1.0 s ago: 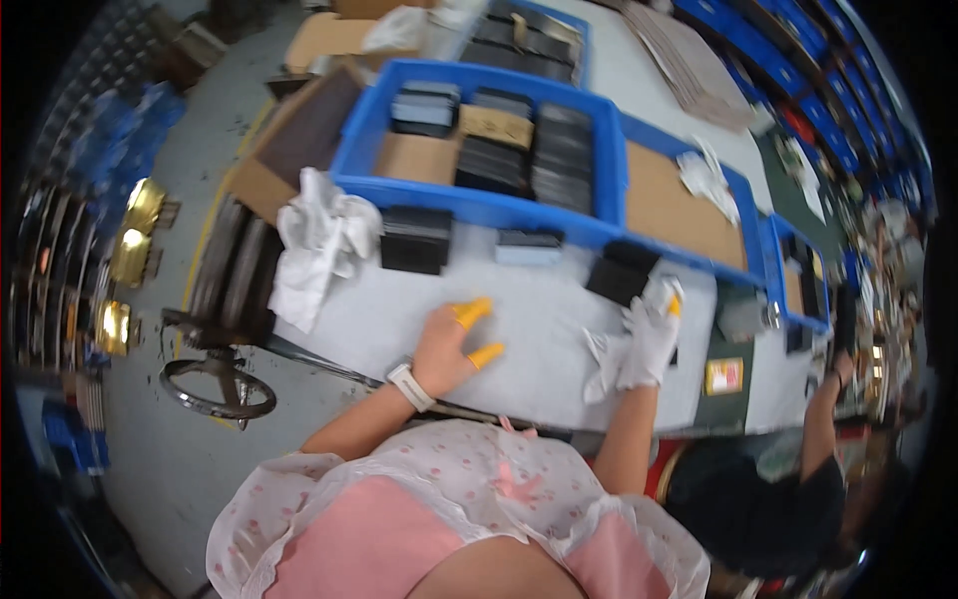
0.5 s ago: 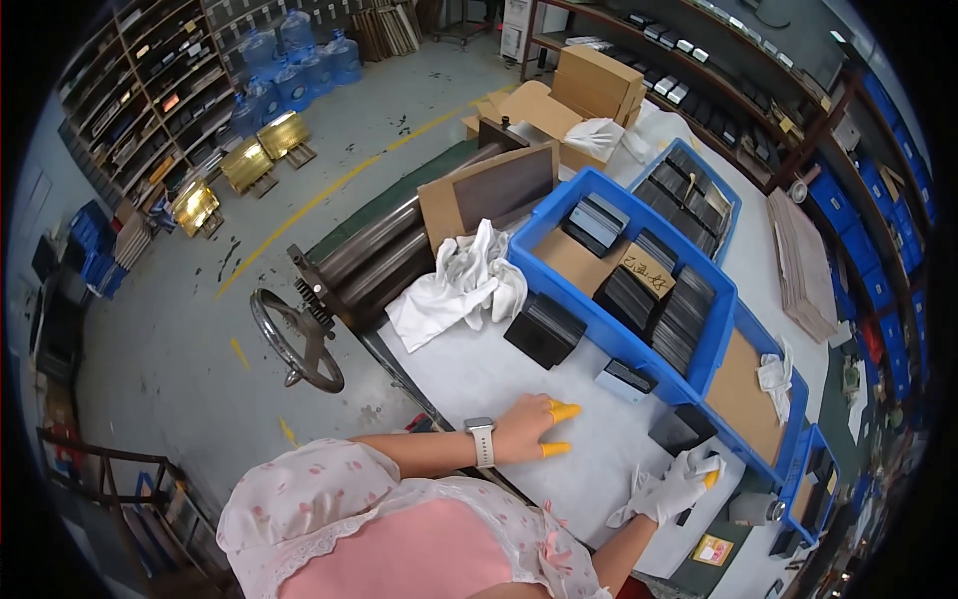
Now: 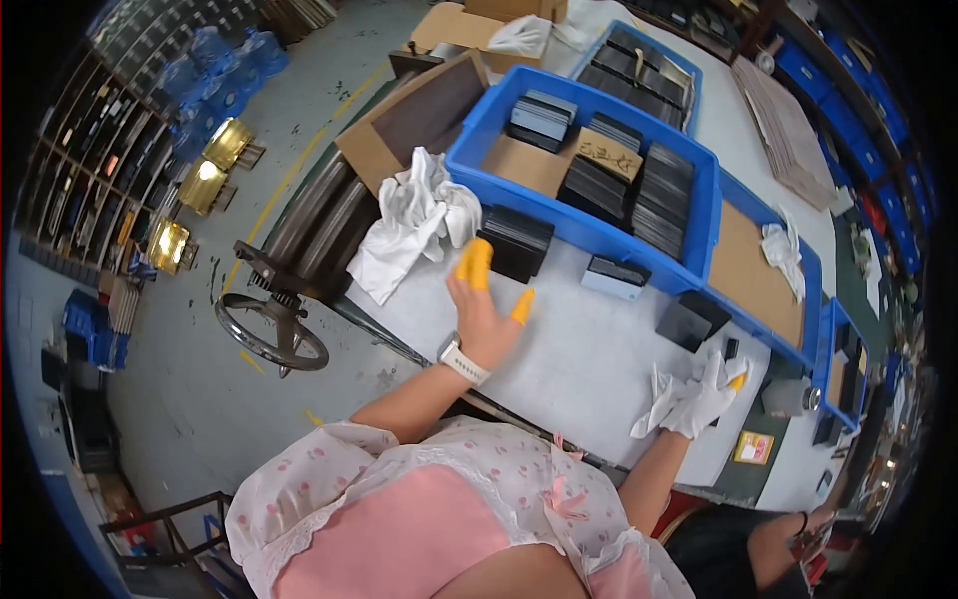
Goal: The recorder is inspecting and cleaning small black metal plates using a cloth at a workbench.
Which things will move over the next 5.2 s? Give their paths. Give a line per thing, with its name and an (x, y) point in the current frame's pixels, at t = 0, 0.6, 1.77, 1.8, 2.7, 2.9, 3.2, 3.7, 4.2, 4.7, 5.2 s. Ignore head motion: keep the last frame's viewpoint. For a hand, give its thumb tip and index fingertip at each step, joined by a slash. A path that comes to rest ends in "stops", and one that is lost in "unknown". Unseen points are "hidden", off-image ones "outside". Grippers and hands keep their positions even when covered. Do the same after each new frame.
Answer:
black metal plate: (509, 258) (509, 258) (509, 258) (509, 258) (499, 265) (566, 319) (606, 365) (586, 397) (589, 401) (610, 374) (599, 400)
white cleaning cloth: (663, 398) (660, 399) (647, 398) (646, 398) (650, 401) (649, 405) (635, 379) (611, 380) (608, 437) (589, 429) (629, 438)
left hand: (522, 288)/(483, 241) (520, 280)/(457, 225) (503, 253)/(450, 209) (502, 253)/(450, 209) (518, 275)/(467, 221) (566, 350)/(545, 265) (584, 395)/(606, 313) (570, 422)/(603, 341) (562, 428)/(598, 344) (571, 413)/(589, 337) (562, 413)/(582, 341)
right hand: (705, 349)/(722, 348) (707, 349)/(706, 354) (699, 346)/(708, 346) (698, 346)/(711, 345) (705, 350)/(716, 349) (694, 360)/(700, 351) (594, 373)/(630, 344) (590, 377)/(613, 357) (625, 382)/(643, 369) (607, 378)/(624, 364) (675, 378)/(680, 372)

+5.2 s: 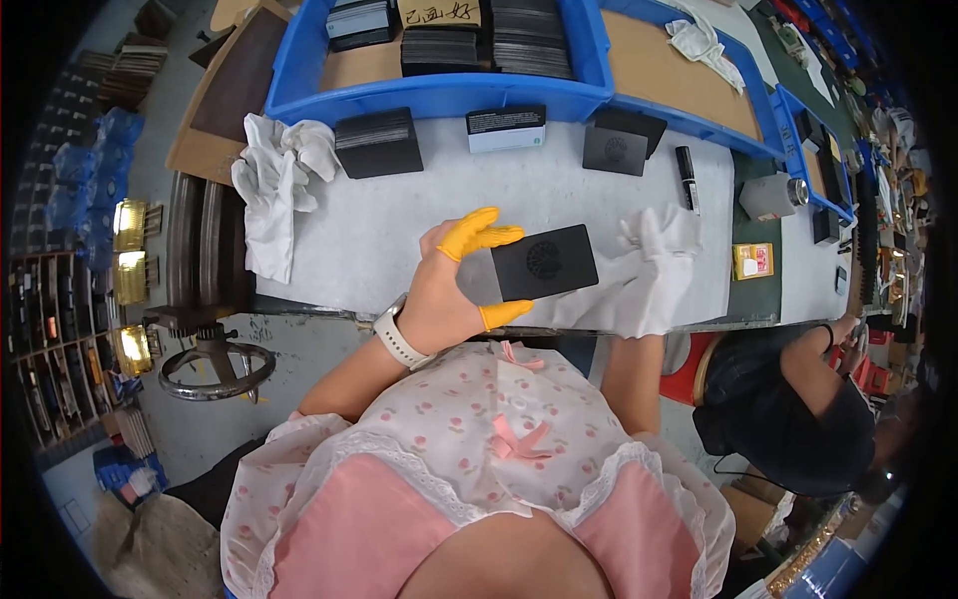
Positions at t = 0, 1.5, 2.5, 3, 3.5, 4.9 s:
black metal plate: (614, 151) (614, 151) (614, 151) (611, 152) (606, 159) (590, 214)
white cleaning cloth: (606, 292) (625, 262) (616, 285) (650, 154) (626, 220) (611, 283)
left hand: (511, 295)/(490, 203) (506, 320)/(484, 206) (510, 293)/(491, 209) (502, 292)/(488, 220) (500, 287)/(499, 232) (551, 237)/(557, 169)
right hand: (631, 203)/(635, 195) (613, 214)/(617, 185) (617, 209)/(641, 192) (571, 154)/(651, 144) (621, 158)/(650, 144) (623, 219)/(636, 207)

